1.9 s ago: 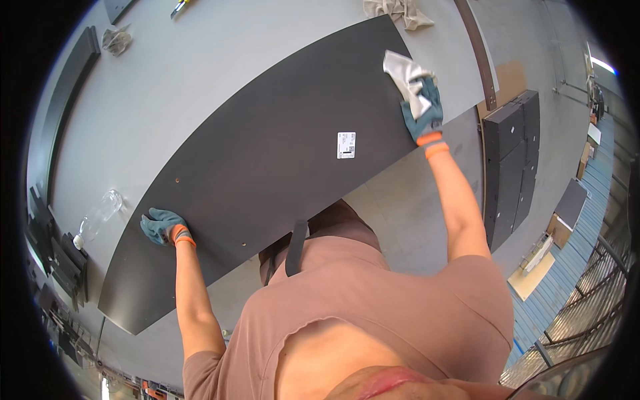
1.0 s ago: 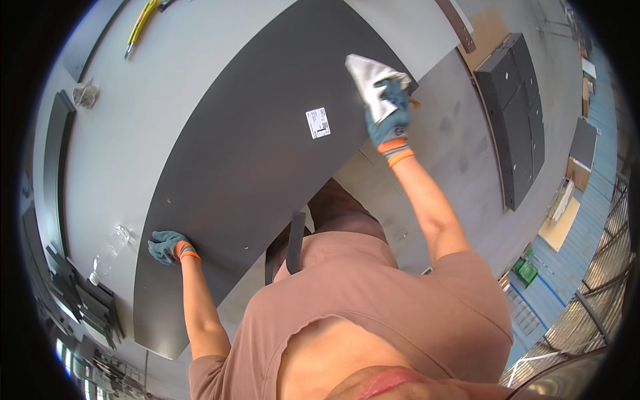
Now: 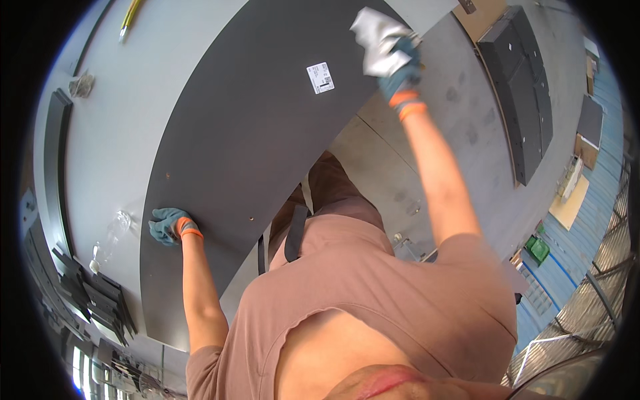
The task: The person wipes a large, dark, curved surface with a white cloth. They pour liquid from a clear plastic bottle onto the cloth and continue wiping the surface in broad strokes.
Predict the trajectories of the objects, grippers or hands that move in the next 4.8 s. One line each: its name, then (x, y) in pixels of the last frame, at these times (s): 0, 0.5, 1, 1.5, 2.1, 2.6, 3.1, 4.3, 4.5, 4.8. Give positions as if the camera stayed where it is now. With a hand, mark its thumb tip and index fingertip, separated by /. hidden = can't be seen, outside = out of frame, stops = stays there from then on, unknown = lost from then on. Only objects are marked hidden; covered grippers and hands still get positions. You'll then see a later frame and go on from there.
white wiping cloth: (380, 41) (347, 12) outside (158, 235) (184, 187) (288, 50) (224, 210) (221, 252) (215, 271) (280, 135)
left hand: (155, 211)/(151, 222) (157, 209)/(151, 221) (158, 208)/(153, 218) (157, 242)/(155, 246) (184, 285)/(178, 291) (182, 287)/(177, 291) (181, 288)/(178, 293) (179, 282)/(176, 288) stops
right hand: (378, 56)/(382, 46) (340, 32)/(342, 22) (303, 8)/(316, 12) (167, 241)/(161, 236) (193, 188)/(189, 176) (260, 50)/(252, 29) (240, 209)/(231, 194) (229, 256)/(223, 247) (226, 270)/(215, 264) (280, 150)/(282, 135)

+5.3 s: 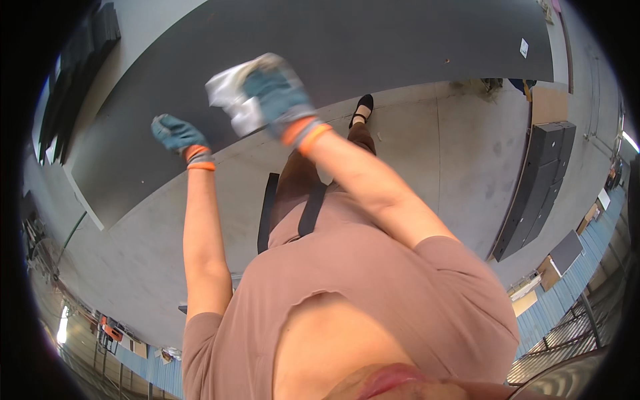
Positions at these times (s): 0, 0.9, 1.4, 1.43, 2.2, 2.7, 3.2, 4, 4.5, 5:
white wiping cloth: (238, 93) (278, 104) (185, 165) (181, 167) (123, 213) (129, 207) (117, 223) (115, 223) (101, 200) (82, 177)
large dark curved panel: (335, 45) (335, 45) (335, 45) (335, 45) (335, 45) (335, 45) (335, 45) (335, 45) (102, 178) (112, 190)
left hand: (166, 120)/(158, 121) (139, 166)/(131, 176) (144, 159)/(134, 169) (143, 157)/(134, 167) (162, 233)/(162, 231) (189, 234)/(193, 227) (183, 220)/(186, 215) (153, 196)/(152, 200) (121, 206)/(124, 206) (120, 216)/(122, 210)
right hand: (265, 95)/(256, 73) (299, 112)/(278, 93) (210, 163)/(192, 167) (204, 166)/(187, 169) (135, 211)/(127, 215) (137, 208)/(131, 212) (123, 221)/(118, 227) (119, 221)/(111, 227) (106, 199)/(98, 200) (88, 179)/(82, 180)

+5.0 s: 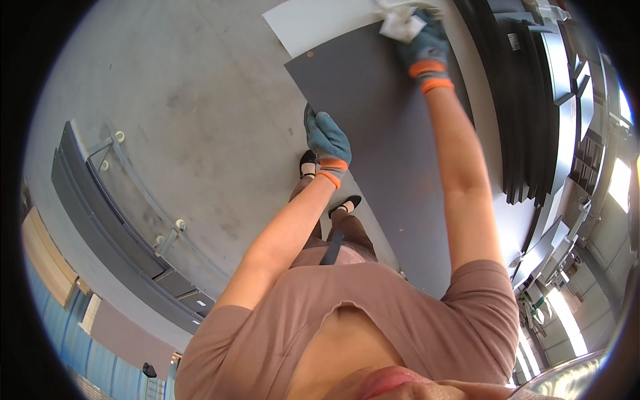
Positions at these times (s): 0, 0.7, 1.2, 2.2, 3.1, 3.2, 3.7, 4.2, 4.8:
white wiping cloth: (403, 21) (420, 12) (346, 33) (420, 11) outside outside (317, 17) (324, 64) (324, 43)
large dark curved panel: (405, 170) (412, 167) (414, 180) (418, 165) (407, 173) (409, 176) (407, 170) (415, 183) (438, 166)
right hand: (393, 30)/(396, 14) (410, 20)/(421, 3) (358, 47)/(357, 22) (407, 26)/(409, 13) (339, 8)/outside (343, 9)/outside (330, 27)/(322, 7) (327, 75)/(318, 62) (318, 56)/(322, 39)

